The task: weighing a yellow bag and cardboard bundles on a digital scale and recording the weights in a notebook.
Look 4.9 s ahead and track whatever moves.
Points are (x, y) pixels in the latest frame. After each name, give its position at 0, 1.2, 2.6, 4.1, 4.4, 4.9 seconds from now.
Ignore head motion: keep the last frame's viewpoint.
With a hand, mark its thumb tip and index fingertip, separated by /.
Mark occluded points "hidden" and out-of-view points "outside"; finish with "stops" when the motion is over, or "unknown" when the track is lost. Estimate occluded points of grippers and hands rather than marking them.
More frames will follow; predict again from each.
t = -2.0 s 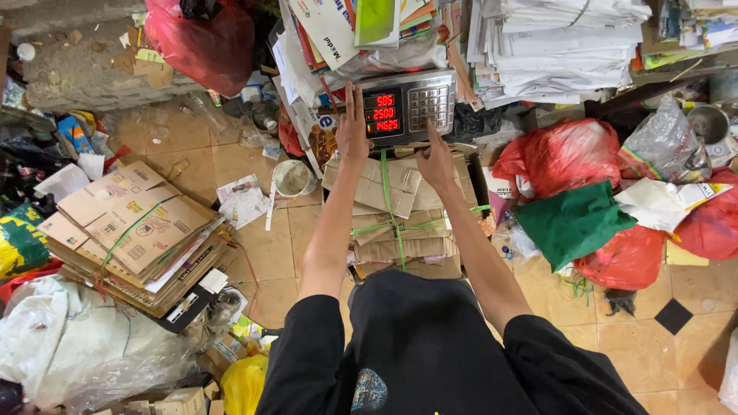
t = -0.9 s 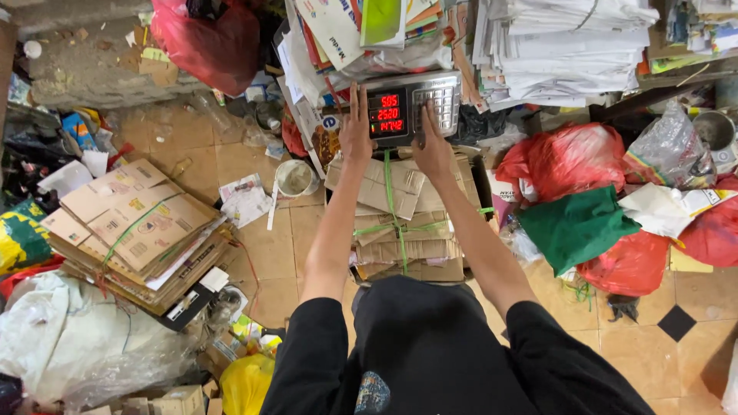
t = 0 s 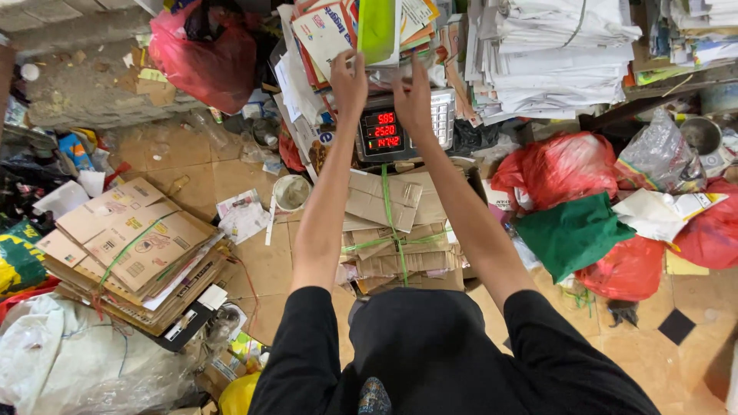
green-covered notebook: (379, 32) (407, 249) (415, 261) (381, 266) (369, 260) (348, 260)
blue pencil: hidden hidden (409, 259) (414, 160) (416, 177) (424, 163)
left hand: (360, 53)/(355, 50) (397, 241)/(401, 237) (400, 255)/(414, 245) (365, 227)/(386, 215) (327, 227)/(355, 217) (277, 243)/(309, 234)
right hand: (394, 77)/(411, 49) (468, 220)/(479, 191) (415, 268)/(413, 260) (424, 160)/(431, 128) (420, 195)/(423, 154) (426, 155)/(431, 131)

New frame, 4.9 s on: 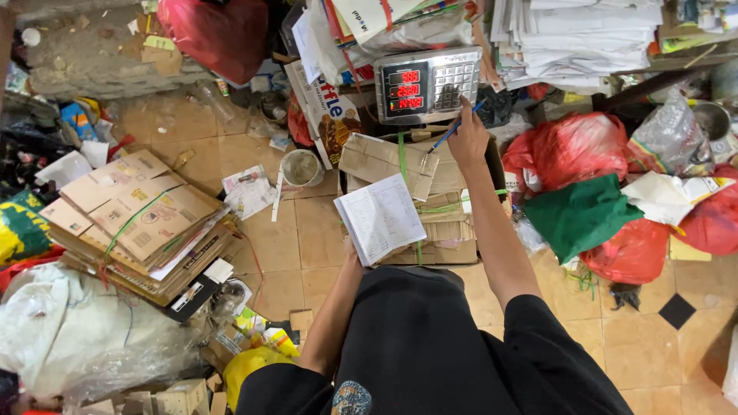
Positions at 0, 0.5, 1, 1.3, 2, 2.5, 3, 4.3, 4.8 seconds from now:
green-covered notebook: (379, 218) (393, 215) (422, 210) (448, 211) (466, 211) (435, 216) (450, 207) (434, 208) (450, 195)
blue pencil: (454, 127) (458, 130) (443, 200) (452, 200) (466, 193) (472, 221) (485, 214) (500, 275) (549, 249)
left hand: (309, 198)/(342, 191) (380, 153)/(411, 146) (397, 204)/(420, 195) (409, 215)/(431, 202) (468, 215)/(449, 190) (431, 216)/(419, 198) (447, 236)/(442, 214) (436, 248)/(425, 223) (473, 237)/(449, 213)
right hand: (456, 119)/(463, 94) (460, 125)/(468, 94) (433, 193)/(432, 183) (434, 193)/(446, 174) (447, 172)/(460, 172) (449, 194)/(465, 202) (464, 184)/(480, 196) (449, 251)/(461, 256) (486, 230)/(504, 236)

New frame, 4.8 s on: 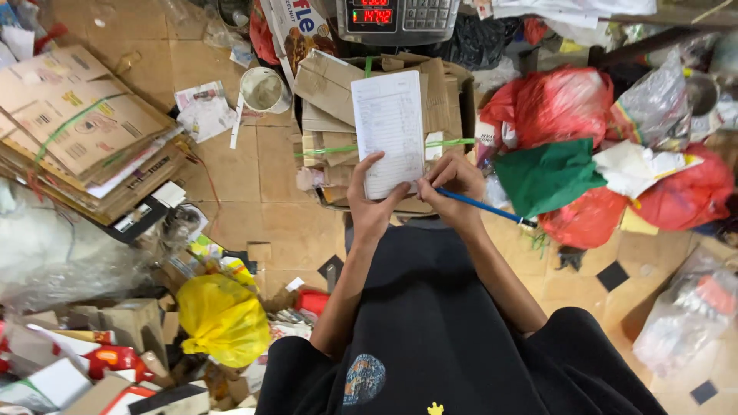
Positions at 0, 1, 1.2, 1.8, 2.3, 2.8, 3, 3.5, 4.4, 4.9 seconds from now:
green-covered notebook: (389, 134) (392, 137) (387, 137) (361, 124) (357, 133) (349, 132) (346, 131) (350, 129) (368, 123) (376, 123)
blue pencil: (481, 206) (482, 191) (480, 197) (435, 214) (426, 239) (420, 243) (421, 236) (438, 226) (448, 228) (453, 233)
left hand: (408, 185)/(385, 155) (411, 181)/(393, 160) (403, 181)/(384, 160) (371, 179)/(355, 152) (368, 191)/(351, 165) (362, 192)/(342, 167) (359, 187)/(341, 162) (366, 186)/(344, 163) (381, 180)/(360, 156) (387, 182)/(369, 154)
right hand: (420, 179)/(437, 186) (423, 171)/(440, 178) (419, 169)/(437, 181) (387, 168)/(401, 184) (385, 181)/(397, 200) (380, 183)/(390, 204) (378, 178)/(389, 198) (387, 176)/(401, 193) (408, 171)/(420, 188) (412, 173)/(422, 192)

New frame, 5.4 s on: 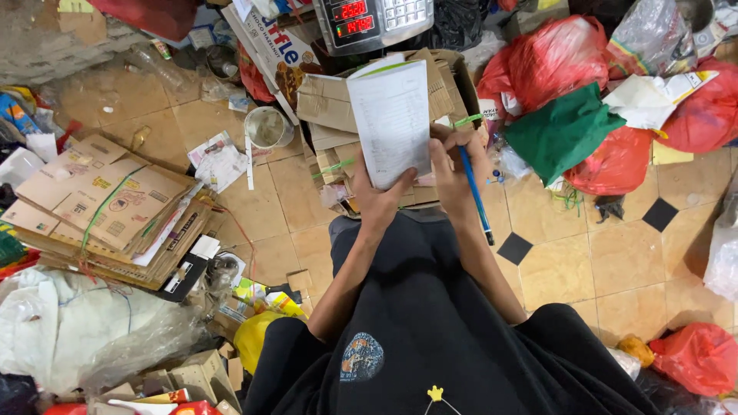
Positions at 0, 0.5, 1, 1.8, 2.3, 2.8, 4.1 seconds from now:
green-covered notebook: (391, 121) (374, 123) (370, 138) (452, 141) (488, 125) (497, 111) (489, 103)
blue pencil: (476, 194) (437, 210) (479, 184) (460, 164) (507, 135) (478, 122) hidden
left hand: (413, 170)/(382, 145) (403, 170)/(367, 139) (327, 146)/(365, 126) (417, 143)/(433, 122) (452, 136)/(460, 116) (466, 126)/(474, 115) (473, 102)/(456, 87)
right hand: (435, 143)/(446, 147) (404, 156)/(423, 164) (414, 156)/(445, 153) (466, 135)/(447, 116) (505, 130)/(499, 112) (549, 123)/(575, 60) (504, 115)/(514, 79)

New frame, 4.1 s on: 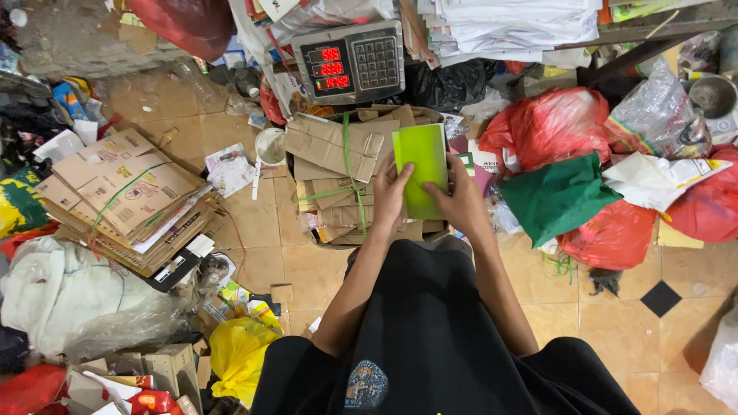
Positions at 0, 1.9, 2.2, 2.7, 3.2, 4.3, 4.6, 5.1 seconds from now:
cardboard bundle cross-tied with green string: (363, 175) (372, 180) (376, 175) (375, 150) (412, 155) outside outside outside
left hand: (409, 166)/(401, 149) (377, 197)/(356, 187) (379, 201)/(374, 196) (372, 198)/(354, 181) (384, 208)/(353, 193) (513, 364)/(535, 345) outside/(562, 410) outside

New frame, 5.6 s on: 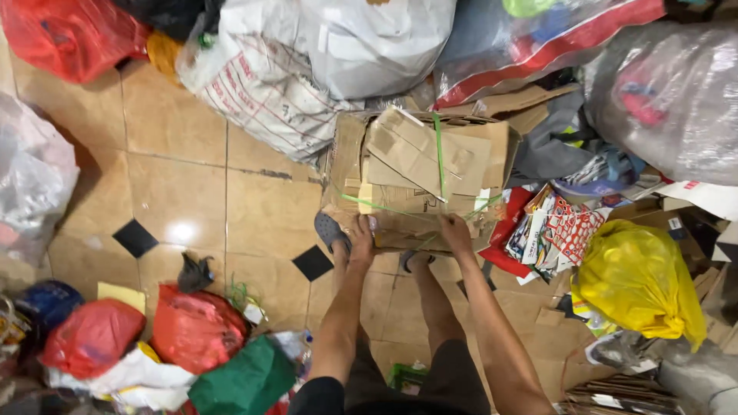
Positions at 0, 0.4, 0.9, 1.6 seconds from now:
cardboard bundle cross-tied with green string: (421, 179) (436, 180) (404, 195) (343, 237)
left hand: (382, 251)/(362, 212) (384, 252)/(370, 214) (371, 249)/(357, 215) (164, 412)/(165, 414)
right hand: (434, 216)/(438, 219) (442, 222)/(443, 226) (423, 221)/(428, 219) (229, 298)/(233, 286)

